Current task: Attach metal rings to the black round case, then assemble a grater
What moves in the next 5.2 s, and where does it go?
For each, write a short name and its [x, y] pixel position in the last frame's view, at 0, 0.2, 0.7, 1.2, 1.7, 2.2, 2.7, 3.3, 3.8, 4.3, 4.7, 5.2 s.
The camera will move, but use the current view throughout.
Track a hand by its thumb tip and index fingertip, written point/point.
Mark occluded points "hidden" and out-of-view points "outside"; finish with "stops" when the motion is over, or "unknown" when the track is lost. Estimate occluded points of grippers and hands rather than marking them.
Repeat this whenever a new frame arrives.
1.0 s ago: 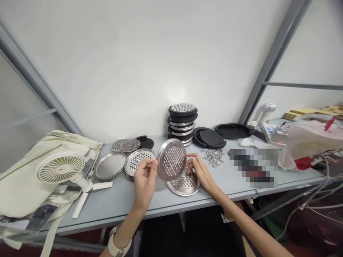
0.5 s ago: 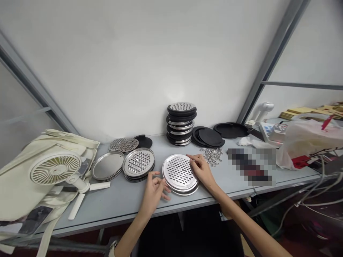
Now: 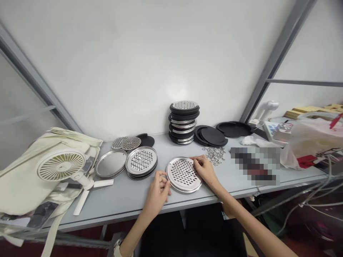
perforated steel grater disc: [184, 173] [184, 174] [184, 173] [184, 173] [182, 171] [180, 175] [179, 176] [178, 176] [170, 168] [173, 171] [176, 176] [179, 178]
black round case: [213, 136] [213, 136] [213, 136] [213, 136] [213, 136] [213, 136] [213, 136] [216, 132] [196, 158] [190, 180] stops
left hand: [170, 181]/[167, 177] [171, 181]/[168, 177] [173, 182]/[169, 174] [174, 183]/[170, 174] [175, 182]/[172, 187] [172, 180]/[171, 183] [170, 178]/[171, 180] [168, 177]/[170, 179] [155, 173]/[156, 183] [162, 175]/[164, 179] [166, 178]/[161, 168] [167, 179]/[165, 169]
right hand: [196, 160]/[190, 160] [197, 161]/[192, 160] [195, 160]/[190, 160] [195, 155]/[192, 157] [192, 157]/[192, 154] [188, 160]/[186, 156] [194, 155]/[190, 152] [220, 139]/[219, 137] [210, 173]/[204, 171] [210, 177]/[196, 172] [199, 172]/[193, 163] [201, 170]/[194, 163]

